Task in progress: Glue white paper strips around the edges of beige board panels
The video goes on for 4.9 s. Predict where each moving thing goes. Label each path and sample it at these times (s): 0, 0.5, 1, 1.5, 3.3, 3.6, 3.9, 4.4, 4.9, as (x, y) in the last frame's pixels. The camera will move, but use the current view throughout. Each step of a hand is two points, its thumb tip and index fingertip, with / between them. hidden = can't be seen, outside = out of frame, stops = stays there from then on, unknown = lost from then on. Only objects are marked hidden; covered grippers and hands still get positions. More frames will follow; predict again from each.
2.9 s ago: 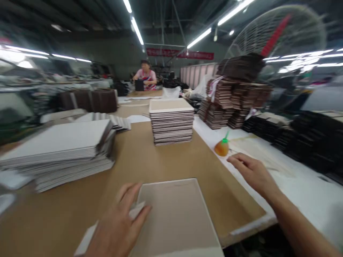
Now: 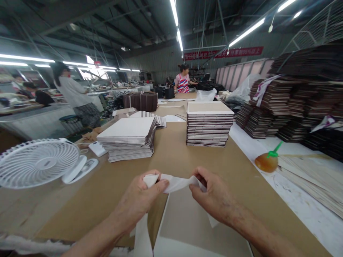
single white paper strip: (180, 183) (192, 197) (201, 204) (202, 187) (197, 189) stops
bunch of white paper strips: (143, 225) (140, 225) (150, 215) (158, 206) hidden hidden (151, 188) (165, 183) (168, 184)
left hand: (169, 178)/(160, 188) (166, 187)/(163, 197) unknown
right hand: (193, 185)/(193, 186) (219, 196)/(217, 201) (231, 201)/(230, 210) (225, 185)/(227, 186) (222, 187)/(225, 183) (222, 186)/(225, 183) (222, 189)/(227, 185) (223, 188)/(225, 186) (223, 187)/(223, 193)

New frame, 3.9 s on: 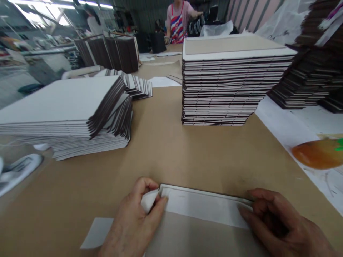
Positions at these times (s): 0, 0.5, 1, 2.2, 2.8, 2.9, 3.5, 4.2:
single white paper strip: (204, 207) (200, 206) (201, 207) (207, 214) stops
bunch of white paper strips: (107, 230) (143, 205) (148, 205) (106, 239) (106, 234) stops
left hand: (165, 194)/(156, 191) (167, 197)/(157, 193) (167, 199)/(165, 200) (162, 236)/(173, 211) (164, 233)/(172, 207) stops
right hand: (245, 209)/(252, 198) (247, 209)/(252, 203) (250, 211)/(250, 222) (267, 253)/(251, 221) (268, 251)/(251, 219) (267, 251)/(251, 219) outside/(245, 219) (259, 254)/(245, 218)

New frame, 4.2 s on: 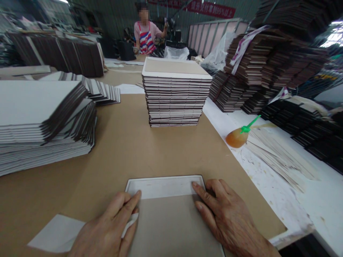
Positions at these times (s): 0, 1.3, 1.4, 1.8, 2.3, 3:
beige board panel with dark brown back: (168, 224) (168, 224) (168, 224) (164, 222) (143, 210) (118, 131)
single white paper strip: (166, 188) (166, 188) (166, 188) (166, 170) (165, 106) hidden

